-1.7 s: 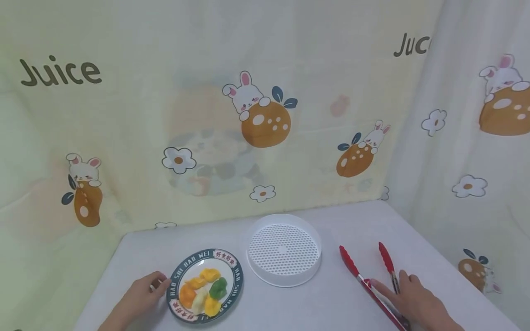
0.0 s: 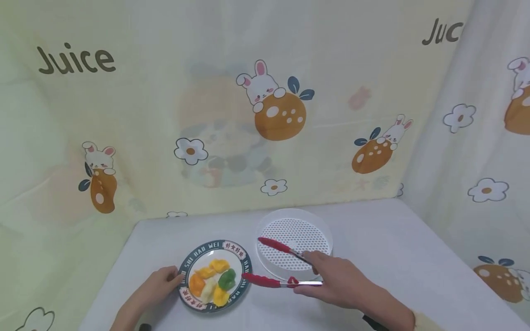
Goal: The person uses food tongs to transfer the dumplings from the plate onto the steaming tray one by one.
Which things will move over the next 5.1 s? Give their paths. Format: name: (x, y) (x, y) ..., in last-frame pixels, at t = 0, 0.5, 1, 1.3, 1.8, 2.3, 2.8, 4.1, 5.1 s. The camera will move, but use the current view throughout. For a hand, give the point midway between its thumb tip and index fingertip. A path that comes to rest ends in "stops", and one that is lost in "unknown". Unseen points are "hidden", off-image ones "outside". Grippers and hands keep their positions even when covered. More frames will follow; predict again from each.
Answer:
red-tipped metal tongs: (295, 269) (268, 276) (266, 275) (265, 275) (270, 273) (279, 253) (306, 242) (310, 246) (263, 256)
green dumpling: (227, 279) (227, 279) (226, 276) (226, 278) (228, 275) (238, 247) (268, 234) (274, 246) (274, 246)
right hand: (304, 271) (278, 279) (276, 278) (277, 279) (281, 278) (292, 256) (316, 246) (321, 248) (275, 257)

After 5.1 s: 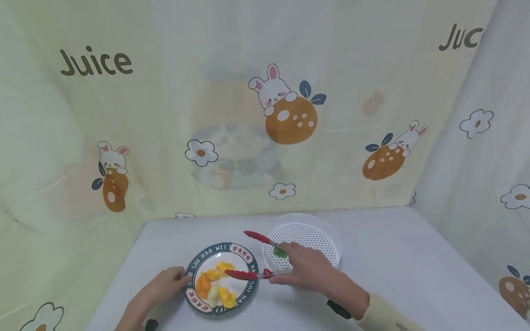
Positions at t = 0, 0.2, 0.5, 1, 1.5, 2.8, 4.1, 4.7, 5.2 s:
red-tipped metal tongs: (271, 260) (264, 267) (260, 273) (258, 273) (258, 272) (269, 269) (286, 251) (309, 248) (328, 250)
yellow dumpling: (225, 268) (225, 268) (225, 268) (226, 268) (226, 269) (235, 264) (254, 240) (277, 234) (300, 238)
right hand: (283, 261) (276, 268) (272, 275) (270, 276) (271, 276) (281, 273) (300, 258) (321, 254) (342, 260)

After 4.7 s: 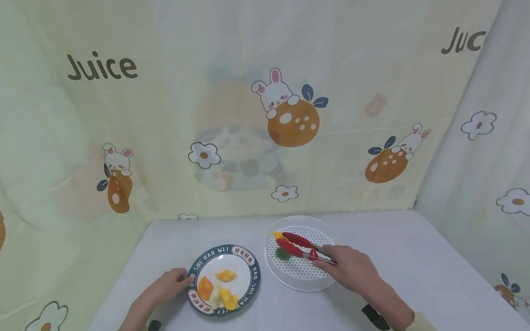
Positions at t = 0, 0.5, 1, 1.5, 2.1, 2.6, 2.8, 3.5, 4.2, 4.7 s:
red-tipped metal tongs: (311, 251) (330, 253) (331, 254) (327, 250) (299, 254) (265, 272) (258, 276) (255, 281) (255, 280) (257, 274)
yellow dumpling: (279, 236) (302, 241) stops
yellow dumpling: (226, 276) (226, 276) (226, 276) (226, 276) (226, 276) (226, 276) (226, 276) (226, 276) (226, 274) (230, 265)
right hand: (323, 257) (344, 263) (345, 264) (342, 255) (312, 259) (279, 275) (272, 278) (269, 286) (270, 288) (273, 281)

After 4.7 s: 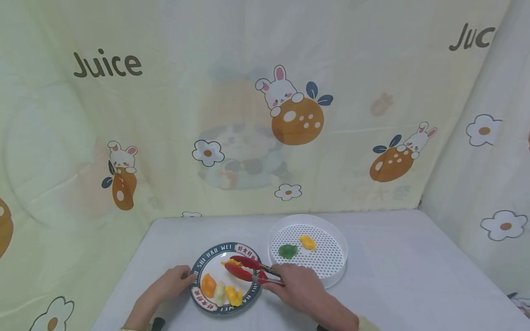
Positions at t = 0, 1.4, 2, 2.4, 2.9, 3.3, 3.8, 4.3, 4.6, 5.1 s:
red-tipped metal tongs: (260, 272) (318, 254) (334, 262) (334, 262) (333, 259) (319, 255) (291, 273) (271, 292) (266, 296) (265, 296)
yellow dumpling: (233, 263) (290, 240) (305, 252) (305, 251) (307, 256) stops
right hand: (276, 280) (331, 260) (348, 270) (348, 269) (346, 264) (333, 258) (304, 274) (283, 294) (279, 299) (279, 299)

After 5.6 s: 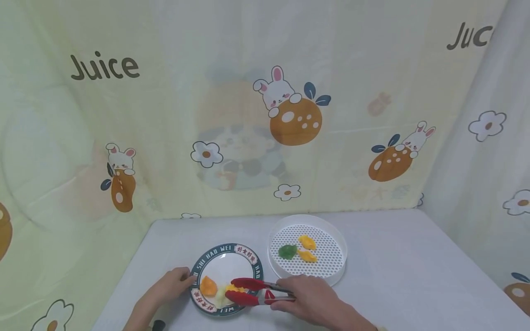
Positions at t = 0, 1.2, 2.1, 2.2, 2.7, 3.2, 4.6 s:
red-tipped metal tongs: (267, 293) (307, 242) (310, 238) (310, 238) (311, 237) (314, 236) (252, 299)
yellow dumpling: (236, 290) (282, 231) (291, 233) stops
right hand: (281, 296) (320, 246) (322, 244) (322, 244) (323, 244) (326, 242) (267, 299)

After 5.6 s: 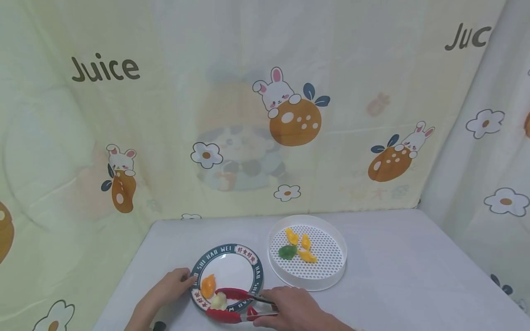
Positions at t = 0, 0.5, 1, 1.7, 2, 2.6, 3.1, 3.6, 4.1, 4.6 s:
red-tipped metal tongs: (249, 306) (254, 301) (266, 291) (297, 267) (314, 252) (326, 251) (326, 251) (318, 252) (285, 270) (260, 287)
white dumpling: (219, 302) (222, 296) (234, 282) (265, 254) (285, 241) (300, 244) stops
right hand: (263, 307) (269, 303) (280, 293) (311, 269) (327, 255) (339, 254) (339, 254) (330, 254) (298, 273) (274, 288)

